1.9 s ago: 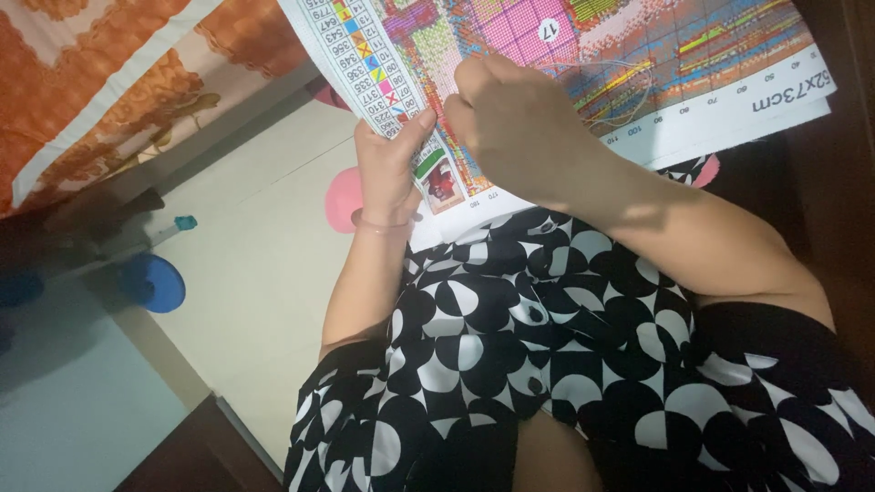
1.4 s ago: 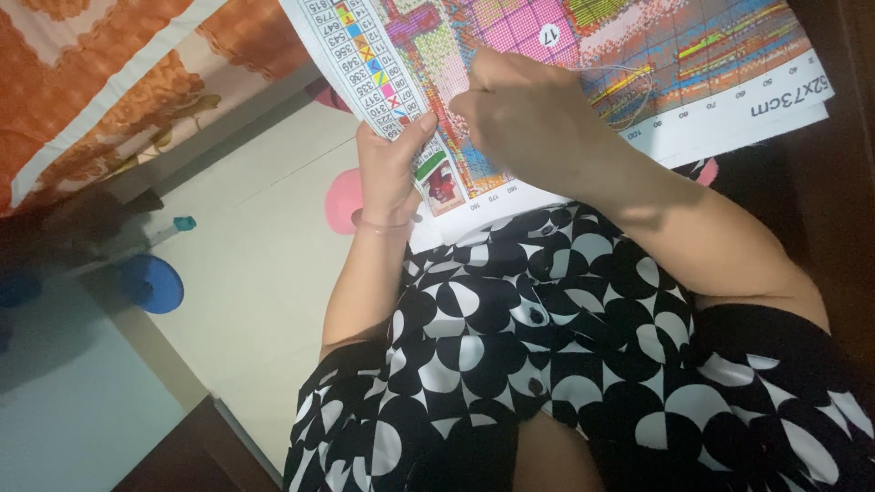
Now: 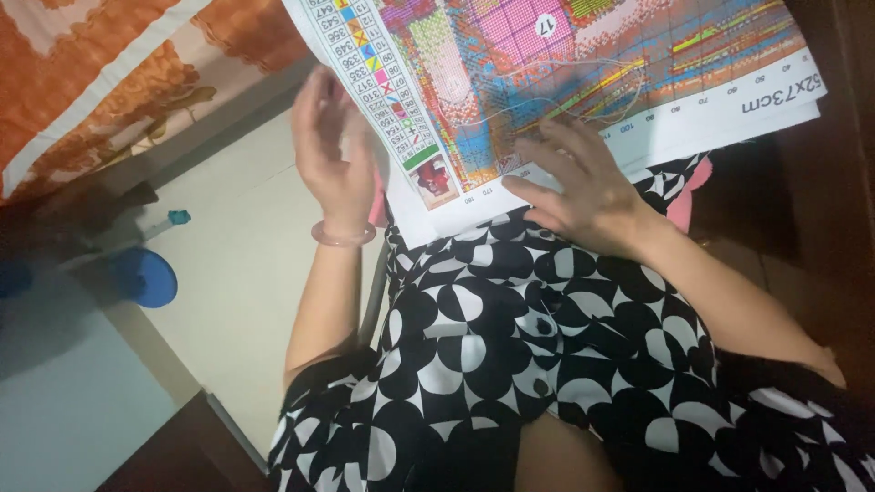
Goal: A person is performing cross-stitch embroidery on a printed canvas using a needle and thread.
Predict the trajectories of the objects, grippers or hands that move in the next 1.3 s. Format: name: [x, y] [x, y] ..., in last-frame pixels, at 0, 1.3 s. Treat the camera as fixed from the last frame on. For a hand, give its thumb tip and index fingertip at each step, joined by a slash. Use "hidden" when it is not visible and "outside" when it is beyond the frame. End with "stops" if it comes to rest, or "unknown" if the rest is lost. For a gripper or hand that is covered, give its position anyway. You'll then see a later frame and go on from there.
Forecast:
left hand: [362, 113]/[329, 84] [417, 94]/[409, 99]
right hand: [521, 216]/[509, 182] [571, 180]/[578, 171]

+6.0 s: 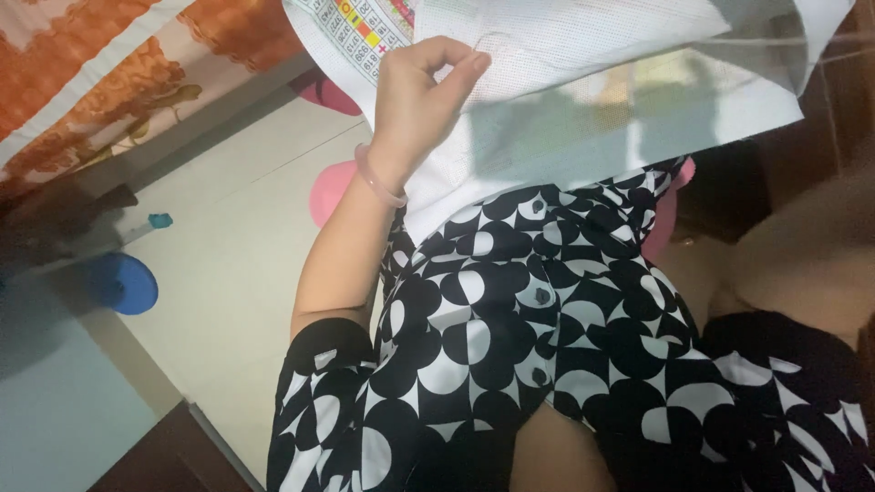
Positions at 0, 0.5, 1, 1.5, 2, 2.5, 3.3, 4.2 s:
printed cross-stitch canvas: [554, 82] [547, 88] [534, 88] [525, 70] [527, 69] [523, 67] [530, 65] [537, 54]
pale embroidery thread: [656, 45] [594, 56] [508, 70] [499, 60] [501, 61] [499, 63] [489, 66] [488, 68]
left hand: [482, 57]/[480, 77] [471, 61]/[467, 78] [462, 54]/[466, 69] [464, 57]/[463, 75] [464, 59]/[461, 75] [464, 58]/[461, 78] [465, 58]/[462, 77] [471, 65]/[464, 87]

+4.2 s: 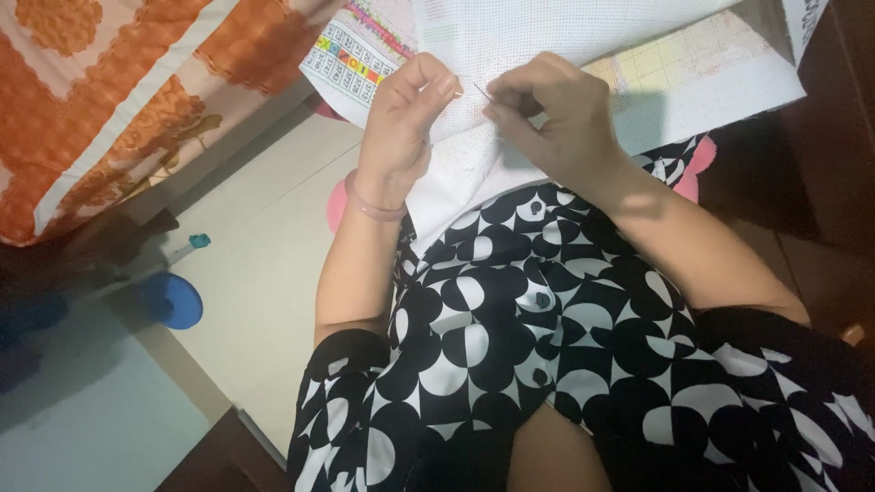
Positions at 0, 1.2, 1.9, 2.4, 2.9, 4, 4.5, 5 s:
printed cross-stitch canvas: [520, 57] [528, 61] [527, 61] [526, 61] [525, 60] [505, 106] [504, 111] [510, 113]
right hand: [488, 103]/[493, 97] [498, 110]/[498, 115] [499, 116]/[497, 108] [498, 110]/[496, 115] [495, 108]/[499, 113] [541, 52]/[555, 98] [542, 59]/[530, 90] [506, 88]/[546, 101]

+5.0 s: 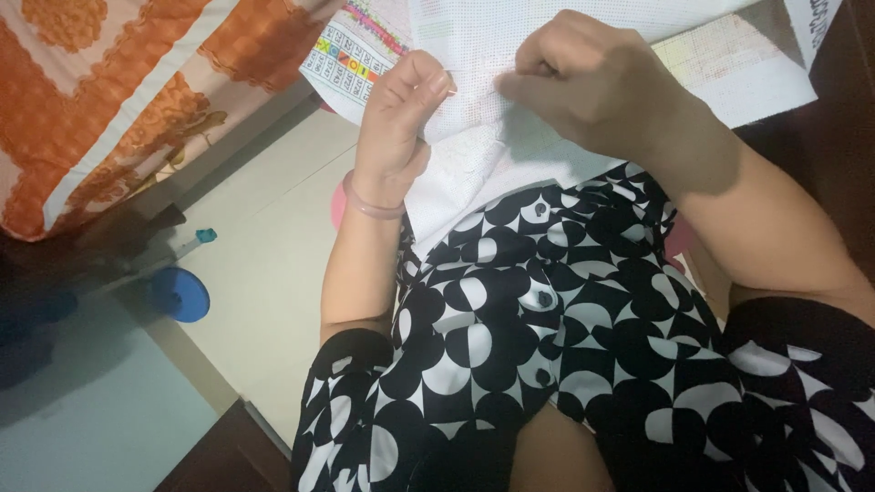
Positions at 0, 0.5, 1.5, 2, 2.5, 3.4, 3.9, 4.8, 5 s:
printed cross-stitch canvas: [513, 109] [513, 109] [513, 109] [513, 112] [513, 110] [516, 108] [517, 105] [558, 67] [563, 73]
embroidery needle: [494, 92] [495, 90] [494, 94] [490, 95] [492, 92] [494, 96] [495, 93] [498, 138] [498, 148]
pale embroidery thread: [468, 72] [468, 72] [468, 74] [468, 74] [468, 74] [454, 79] [451, 79] [475, 86] [476, 103]
left hand: [447, 75]/[445, 95] [444, 75]/[445, 95] [446, 75]/[446, 96] [446, 78]/[446, 98] [446, 78]/[447, 99] [448, 82]/[446, 104] [448, 83]/[446, 103] [459, 89]/[454, 109] [463, 93]/[460, 111]
right hand: [509, 84]/[550, 97] [511, 75]/[533, 85] [508, 86]/[531, 90] [503, 77]/[534, 91] [523, 62]/[525, 85] [529, 58]/[519, 85] [551, 47]/[522, 85] [516, 125]/[506, 136] [506, 144]/[499, 142]

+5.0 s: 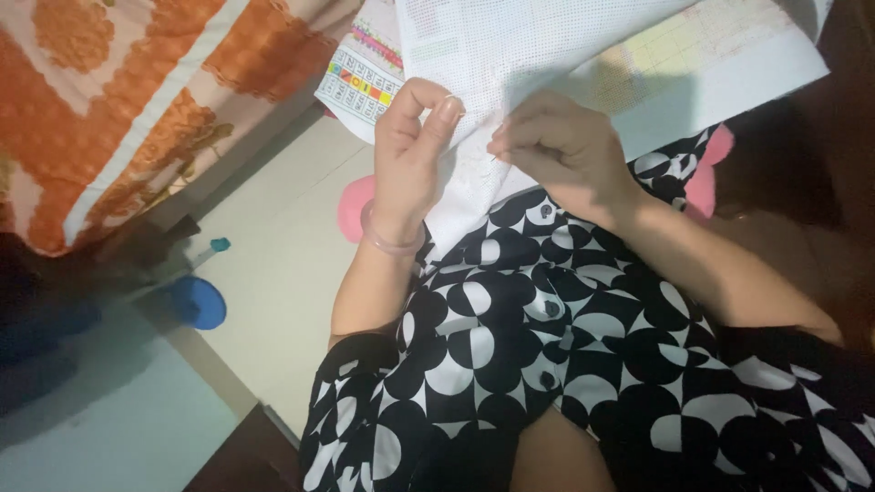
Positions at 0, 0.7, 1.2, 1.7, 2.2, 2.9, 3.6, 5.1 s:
printed cross-stitch canvas: [554, 75] [565, 75] [571, 77] [570, 75] [570, 75] [562, 66] [515, 103] [499, 110]
embroidery needle: [492, 153] [500, 126] [501, 128] [501, 126] [504, 126] [495, 91] [487, 54] [471, 71]
pale embroidery thread: [468, 109] [462, 101] [465, 104] [464, 103] [467, 107] [461, 81] [455, 56] [453, 73]
left hand: [453, 101]/[451, 118] [452, 102]/[452, 118] [454, 105]/[452, 122] [455, 104]/[453, 121] [461, 114]/[458, 130] [450, 90]/[448, 109] [440, 90]/[427, 107] [445, 101]/[429, 118]
right hand: [500, 149]/[493, 148] [501, 143]/[503, 145] [502, 139]/[509, 149] [502, 138]/[509, 147] [503, 139]/[510, 146] [512, 129]/[509, 121] [485, 53]/[498, 56] [496, 65]/[484, 74]

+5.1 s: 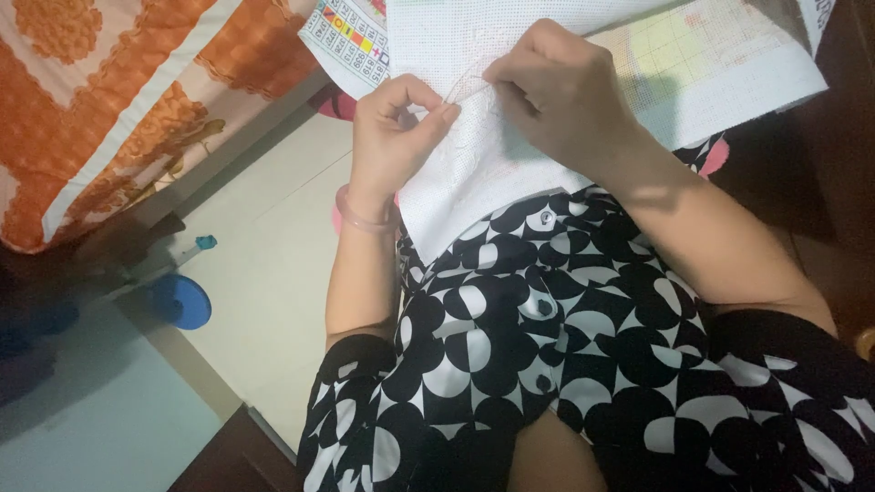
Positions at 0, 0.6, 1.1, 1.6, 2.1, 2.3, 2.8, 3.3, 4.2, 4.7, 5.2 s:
left hand: [452, 105]/[436, 121] [454, 108]/[438, 122] [454, 108]/[438, 123] [449, 101]/[433, 117] [444, 101]/[432, 114] [442, 100]/[430, 113] [445, 98]/[431, 111] [443, 101]/[427, 114] [440, 103]/[431, 110] [427, 84]/[423, 98] [445, 76]/[434, 102]

